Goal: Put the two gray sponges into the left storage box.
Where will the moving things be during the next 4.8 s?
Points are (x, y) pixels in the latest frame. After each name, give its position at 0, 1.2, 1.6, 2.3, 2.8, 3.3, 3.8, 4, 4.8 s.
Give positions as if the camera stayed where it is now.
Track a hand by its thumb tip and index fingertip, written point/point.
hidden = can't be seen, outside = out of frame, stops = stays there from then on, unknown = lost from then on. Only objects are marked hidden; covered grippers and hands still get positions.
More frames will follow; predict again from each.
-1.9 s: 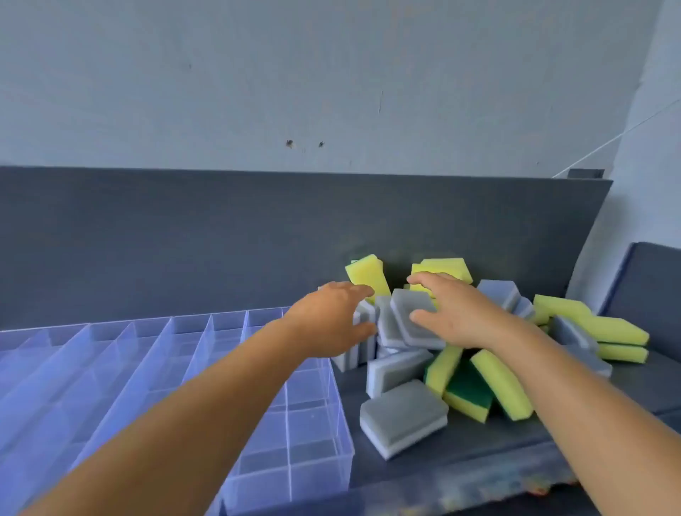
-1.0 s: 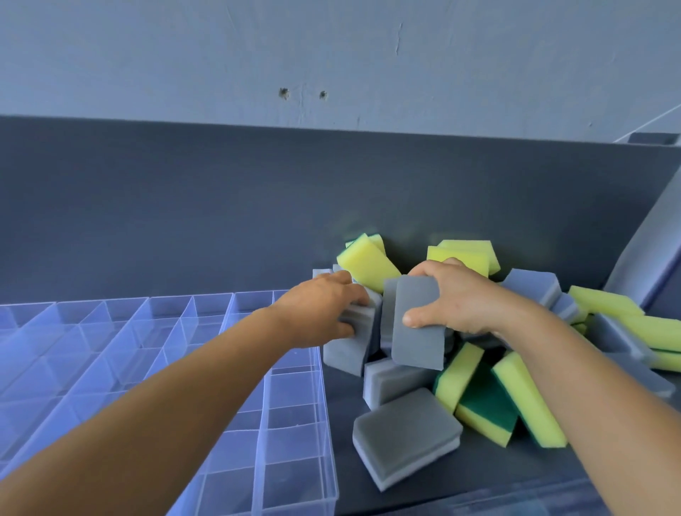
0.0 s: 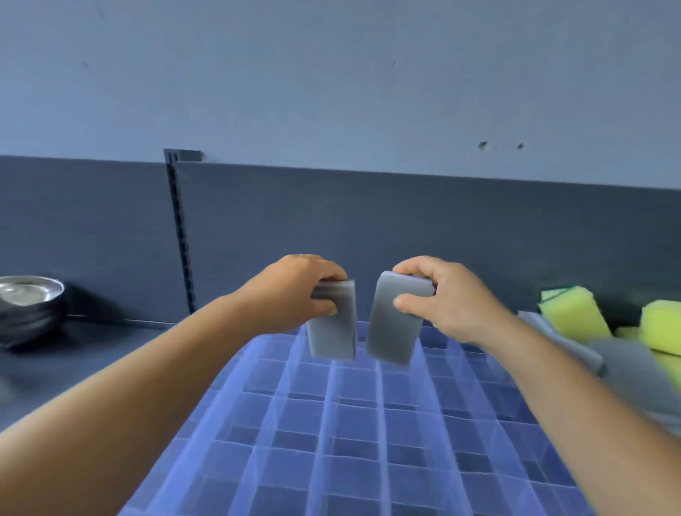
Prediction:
gray sponge: (332, 321) (204, 303) (213, 310) (210, 296) stops
gray sponge: (397, 317) (245, 305) (244, 312) (249, 305) stops
gray sponge: (543, 330) (543, 330) (543, 330) (543, 330) (543, 330) (543, 330) (520, 352) (511, 321) (257, 299)
gray sponge: (632, 382) (632, 382) (632, 382) (632, 382) (632, 382) (632, 382) (566, 361) (561, 331) (306, 301)
left hand: (332, 303)/(344, 287) (202, 289)/(218, 272) (211, 297)/(220, 289) (312, 309)/(326, 279) (464, 334)/(473, 300) (502, 333)/(543, 313) (523, 334)/(542, 318) (504, 300)/(526, 287) (254, 279)/(271, 265)
right hand: (394, 300)/(390, 277) (246, 292)/(245, 277) (244, 301)/(243, 288) (338, 329)/(354, 286) (489, 354)/(499, 312) (555, 363)/(564, 330) (566, 343)/(565, 313) (570, 315)/(566, 283) (320, 282)/(313, 260)

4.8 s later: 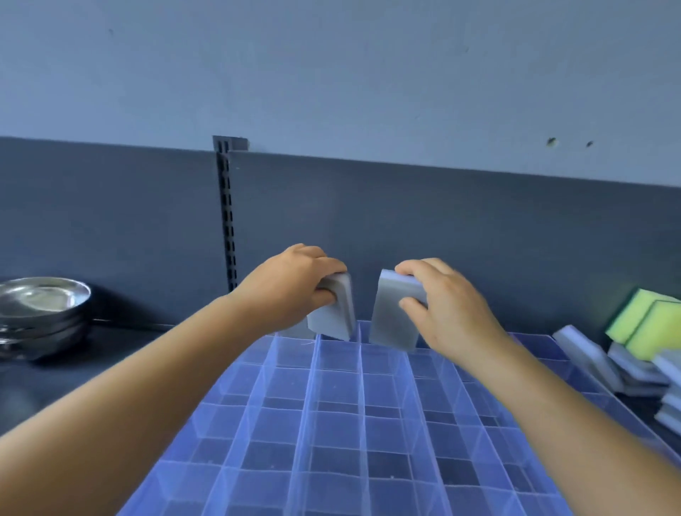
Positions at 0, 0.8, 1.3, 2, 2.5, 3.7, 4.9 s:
gray sponge: (333, 307) (248, 335) (251, 337) (249, 326) stops
gray sponge: (396, 311) (291, 332) (291, 338) (289, 328) stops
gray sponge: (587, 356) (587, 356) (587, 356) (587, 356) (587, 356) (517, 316) (232, 349)
gray sponge: outside outside outside outside outside (616, 340) (270, 358)
left hand: (332, 286)/(345, 269) (246, 310)/(249, 313) (252, 326)/(246, 320) (484, 351)/(476, 307) (596, 358)/(606, 321) (534, 299)/(544, 281) (218, 325)/(240, 312)
right hand: (408, 290)/(396, 266) (297, 314)/(290, 292) (294, 339)/(299, 314) (509, 367)/(514, 307) (676, 382)/(672, 339) (582, 334)/(602, 276) (291, 343)/(283, 311)

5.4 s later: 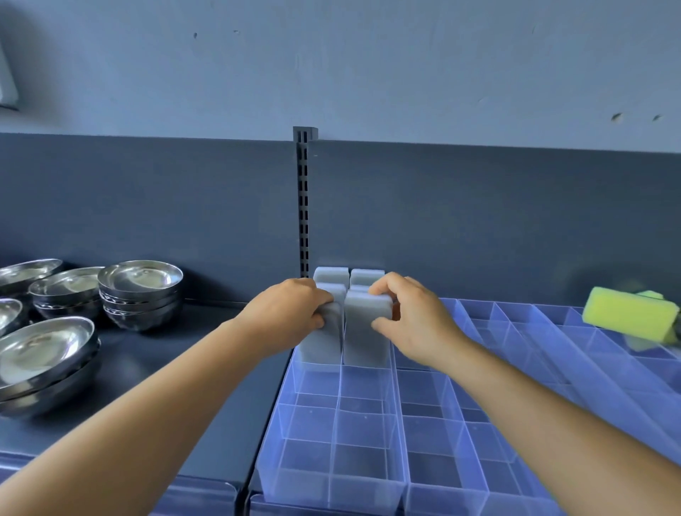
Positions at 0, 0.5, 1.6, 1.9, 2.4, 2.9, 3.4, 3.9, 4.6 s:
gray sponge: outside outside outside outside outside outside outside (588, 321) (319, 347)
gray sponge: outside outside outside outside outside outside outside outside (396, 351)
left hand: (318, 313)/(323, 310) (333, 322)/(328, 308) outside outside outside outside outside (581, 310)/(579, 265) (313, 333)/(325, 292)
right hand: (375, 317)/(369, 295) (374, 338)/(371, 292) outside outside outside outside outside outside/(670, 282) (409, 328)/(396, 293)

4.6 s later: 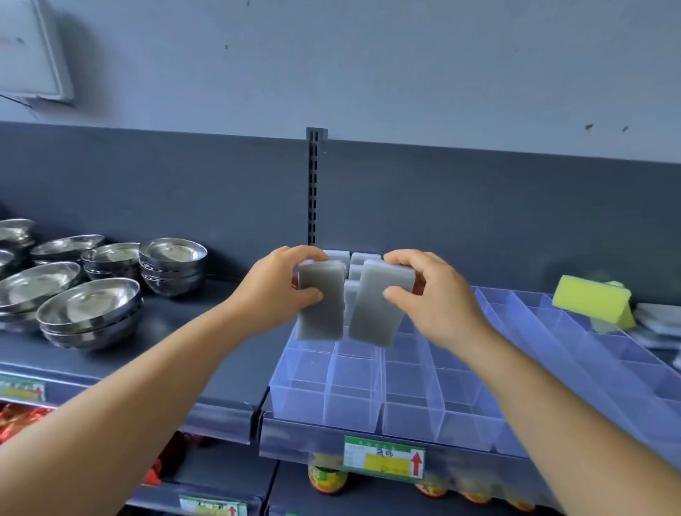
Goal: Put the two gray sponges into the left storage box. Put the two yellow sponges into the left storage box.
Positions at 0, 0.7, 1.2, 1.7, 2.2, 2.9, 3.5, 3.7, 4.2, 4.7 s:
gray sponge: (320, 300) (316, 325) (316, 314) (316, 314) (316, 314) (316, 314) (316, 314) (316, 314) hidden hidden
gray sponge: (380, 303) (363, 323) stops
yellow sponge with green pad: (592, 299) (592, 299) (592, 299) (592, 299) (592, 299) (596, 301) (532, 274) (487, 266) (413, 259) (402, 279)
yellow sponge with green pad: (624, 315) (624, 315) (624, 315) (624, 315) (624, 315) (623, 314) (581, 267) (531, 263) (451, 262) (431, 281)
left hand: (316, 290)/(327, 259) (308, 319)/(320, 293) (323, 324)/(328, 275) (456, 317)/(457, 272) (578, 309)/(569, 282) (566, 292)/(571, 281) (523, 267)/(520, 253) (475, 256)/(476, 246) (408, 249)/(414, 234) (401, 269)/(401, 256)
right hand: (390, 286)/(382, 260) (371, 309)/(364, 290) (367, 325)/(367, 282) (476, 325)/(481, 275) (613, 319)/(613, 280) (638, 308)/(612, 285) (591, 259)/(580, 238) (539, 252)/(530, 236) (461, 251)/(457, 236) (437, 269)/(437, 260)

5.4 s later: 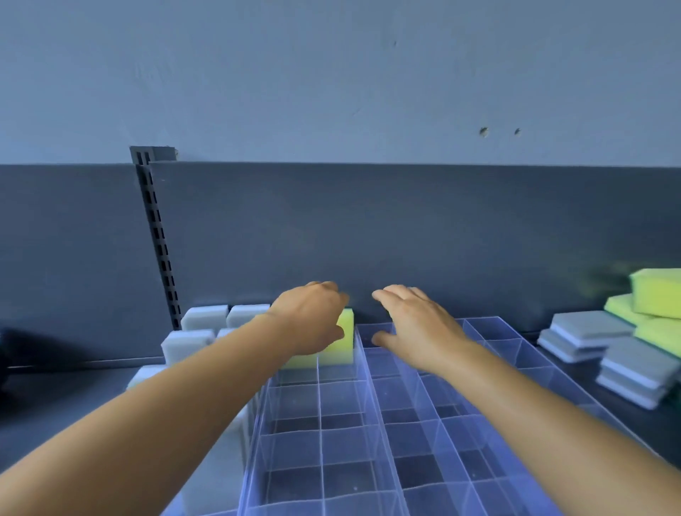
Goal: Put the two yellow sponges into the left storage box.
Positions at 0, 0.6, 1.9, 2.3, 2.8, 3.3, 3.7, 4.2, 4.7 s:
yellow sponge with green pad: (658, 295) (658, 295) (630, 296) (585, 319) (584, 333) (578, 351) (596, 351) (491, 317) (327, 330)
yellow sponge with green pad: (662, 335) (662, 335) (642, 336) (629, 341) (631, 346) (641, 363) (634, 365) (550, 321) (397, 329)
left hand: (341, 322)/(341, 304) (528, 349)/(514, 322) (643, 305)/(619, 287) (594, 321)/(593, 278) (586, 334)/(580, 308) (585, 354)/(591, 307) (602, 344)/(610, 321) (510, 300)/(499, 277) (322, 315)/(329, 285)
right hand: (371, 328)/(373, 289) (563, 366)/(565, 314) outside/(652, 335) (648, 353)/(648, 326) (678, 354)/(671, 357) (659, 354)/(661, 352) (644, 362)/(641, 316) (562, 301)/(544, 273) (407, 312)/(395, 290)

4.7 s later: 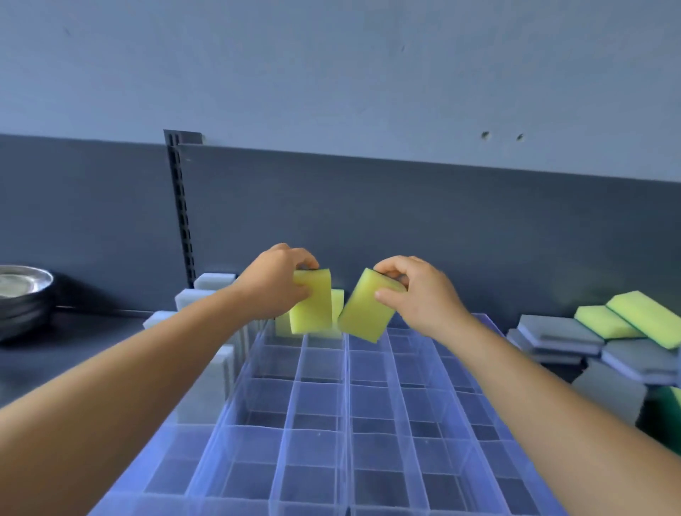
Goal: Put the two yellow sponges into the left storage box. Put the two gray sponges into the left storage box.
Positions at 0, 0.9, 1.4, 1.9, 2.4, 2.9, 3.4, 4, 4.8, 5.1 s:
yellow sponge with green pad: (311, 301) (284, 332) (287, 330) (287, 330) (287, 330) (287, 330) (287, 330) (287, 330) hidden hidden
yellow sponge with green pad: (369, 305) (321, 332) (325, 329) (325, 329) (325, 329) (325, 329) (325, 329) (325, 329) hidden hidden
gray sponge: (611, 392) (611, 392) (611, 392) (611, 392) (611, 392) (588, 382) (585, 368) (604, 335) (296, 396) (116, 416)
gray sponge: (605, 436) (605, 436) (605, 436) (605, 436) (605, 436) (605, 436) (591, 404) outside (371, 391) (183, 419)
left hand: (306, 286)/(317, 262) (283, 321)/(288, 297) (349, 313)/(350, 281) (503, 343)/(496, 309) (625, 399)/(591, 355) (591, 389)/(568, 347) (581, 382)/(570, 323) (615, 355)/(609, 284) (295, 370)/(307, 343) (115, 388)/(137, 351)
right hand: (378, 291)/(372, 271) (320, 319)/(317, 299) (370, 314)/(378, 276) (517, 347)/(522, 307) (619, 389)/(628, 361) (624, 385)/(618, 377) (608, 363)/(587, 351) (622, 314)/(622, 293) (392, 329)/(385, 304) (263, 344)/(256, 319)

